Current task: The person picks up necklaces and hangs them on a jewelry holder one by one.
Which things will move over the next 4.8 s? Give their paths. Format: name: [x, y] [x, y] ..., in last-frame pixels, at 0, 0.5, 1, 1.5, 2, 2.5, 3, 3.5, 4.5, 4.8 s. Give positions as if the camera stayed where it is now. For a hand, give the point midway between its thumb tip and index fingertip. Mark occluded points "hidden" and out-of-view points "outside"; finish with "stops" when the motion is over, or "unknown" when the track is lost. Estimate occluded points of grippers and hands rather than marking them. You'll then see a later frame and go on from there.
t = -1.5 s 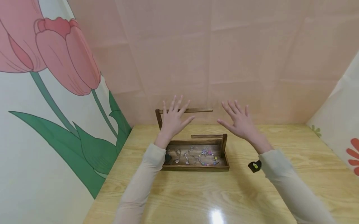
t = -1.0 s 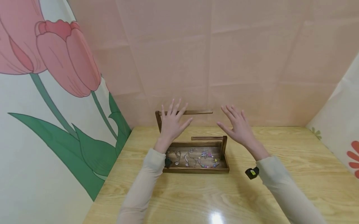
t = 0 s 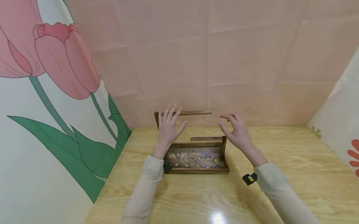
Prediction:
left hand: [191, 115] [188, 117] [186, 119] [185, 121] [183, 125] [181, 129] [180, 131] [177, 134] [175, 137] [175, 138]
right hand: [227, 121] [226, 126] [227, 130] [226, 133] [224, 137] [222, 139] [221, 143] [218, 146] [214, 152] [213, 153]

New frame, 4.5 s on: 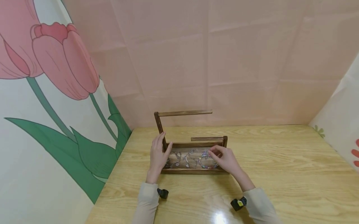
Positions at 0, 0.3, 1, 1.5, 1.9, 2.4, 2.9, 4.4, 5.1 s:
left hand: [175, 137] [176, 138] [175, 140] [174, 142] [174, 144] [174, 144] [175, 146] [174, 153] [174, 152]
right hand: [215, 153] [214, 153] [214, 156] [213, 157] [213, 157] [212, 160] [212, 163] [211, 165] [209, 164]

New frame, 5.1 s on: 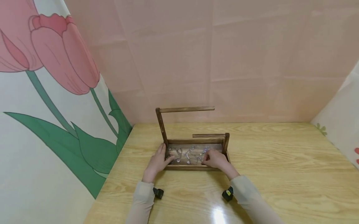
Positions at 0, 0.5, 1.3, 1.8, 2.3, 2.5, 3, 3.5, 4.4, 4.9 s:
colorful beaded necklace: [207, 156] [207, 156] [207, 155] [206, 156] [207, 155] [207, 156] [206, 155] [203, 154] [199, 152] [197, 151]
right hand: [210, 163] [212, 160] [212, 158] [211, 154] [211, 151] [211, 150] [210, 149] [207, 148] [204, 144] [202, 144]

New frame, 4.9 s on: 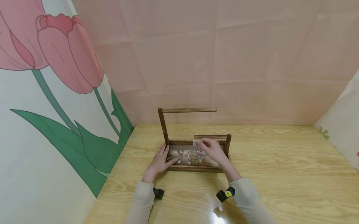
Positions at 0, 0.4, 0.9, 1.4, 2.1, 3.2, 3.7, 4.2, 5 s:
colorful beaded necklace: [199, 152] [198, 151] [196, 151] [195, 150] [193, 146] [193, 138] [196, 136] [199, 134] [204, 133]
right hand: [203, 144] [201, 142] [199, 141] [198, 139] [197, 135] [201, 126] [203, 123] [206, 121] [212, 119]

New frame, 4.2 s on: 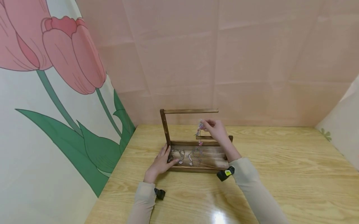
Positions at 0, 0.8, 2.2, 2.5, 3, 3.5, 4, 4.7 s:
colorful beaded necklace: [200, 134] [205, 133] [213, 132] [215, 131] [218, 129] [218, 126] [218, 125] [217, 122]
right hand: [208, 122] [213, 120] [223, 116] [225, 116] [227, 114] [227, 111] [226, 110] [225, 106]

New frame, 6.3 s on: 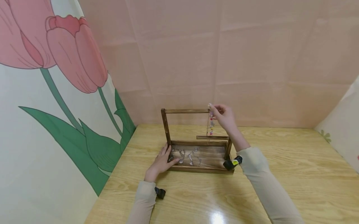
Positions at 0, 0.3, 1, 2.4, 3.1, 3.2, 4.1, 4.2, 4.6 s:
colorful beaded necklace: [211, 123] [209, 123] [206, 123] [200, 123] [199, 124] [199, 124] [194, 125] stops
right hand: [217, 107] [215, 108] [212, 109] [206, 108] [204, 108] [204, 108] [200, 109] stops

